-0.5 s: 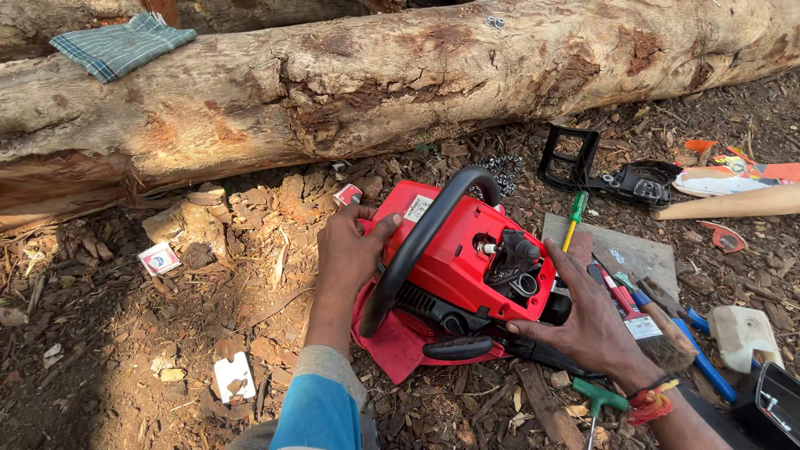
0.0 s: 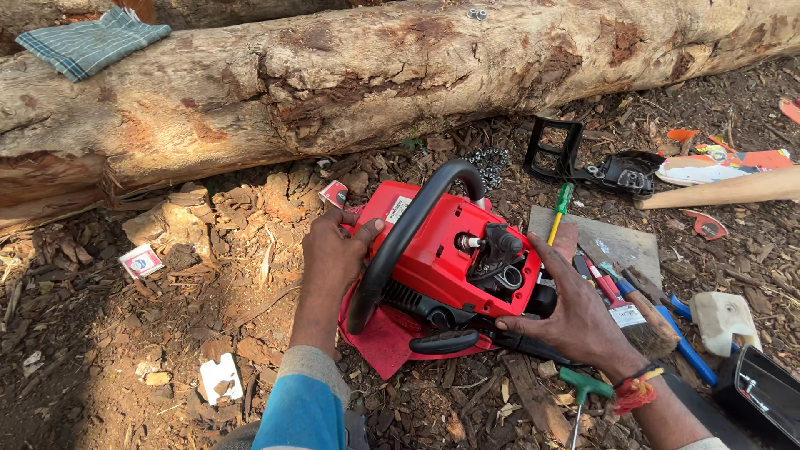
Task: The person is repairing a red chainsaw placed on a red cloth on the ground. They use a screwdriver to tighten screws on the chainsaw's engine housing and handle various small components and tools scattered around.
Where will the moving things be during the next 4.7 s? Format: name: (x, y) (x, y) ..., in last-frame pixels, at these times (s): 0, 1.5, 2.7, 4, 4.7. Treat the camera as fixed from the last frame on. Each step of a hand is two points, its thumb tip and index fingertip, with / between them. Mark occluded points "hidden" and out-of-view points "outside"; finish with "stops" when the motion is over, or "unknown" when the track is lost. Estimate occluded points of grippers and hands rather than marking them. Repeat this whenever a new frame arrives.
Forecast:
red chainsaw: (448, 260) (448, 258) (440, 266) (436, 268) (427, 273)
left hand: (380, 223)/(358, 224) (488, 268)/(472, 245) (400, 198)/(379, 205) (398, 196)/(370, 218) (378, 195)/(362, 225)
right hand: (501, 330)/(536, 232) (492, 344)/(533, 234) (494, 339)/(528, 245) (493, 340)/(524, 245) (520, 264)/(505, 263)

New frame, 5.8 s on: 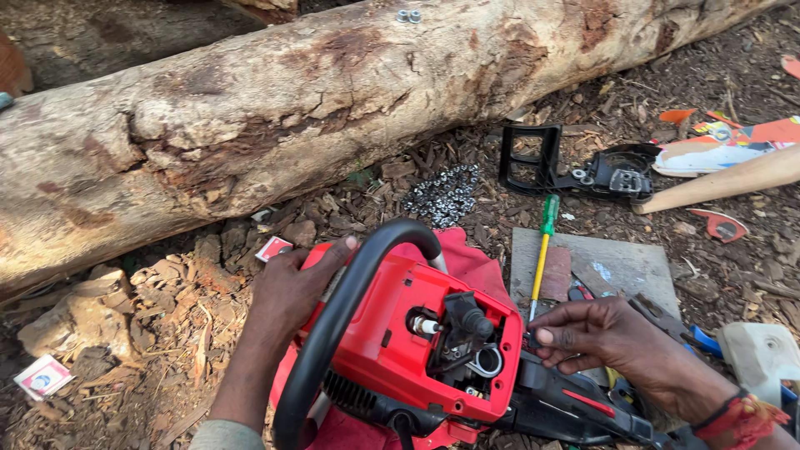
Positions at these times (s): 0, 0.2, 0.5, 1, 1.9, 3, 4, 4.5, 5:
red chainsaw: (408, 340) (414, 337) (419, 340) (400, 342) (402, 355) (411, 343) (408, 333) (429, 311) (425, 312)
left hand: (350, 245)/(327, 275) (358, 244)/(326, 272) (357, 215)/(325, 212) (472, 300)/(464, 304) (490, 305)/(465, 323) (514, 288)/(467, 304) (470, 414)/(461, 284) (309, 261)/(269, 244) (341, 336)/(338, 316)
right hand: (541, 329)/(537, 336) (545, 330)/(544, 338) (546, 330)/(547, 339) (534, 340)/(529, 351) (527, 352)/(520, 359) (503, 325)/(494, 319) (504, 309)/(498, 312) (519, 300)/(508, 286) (495, 400)/(509, 258)

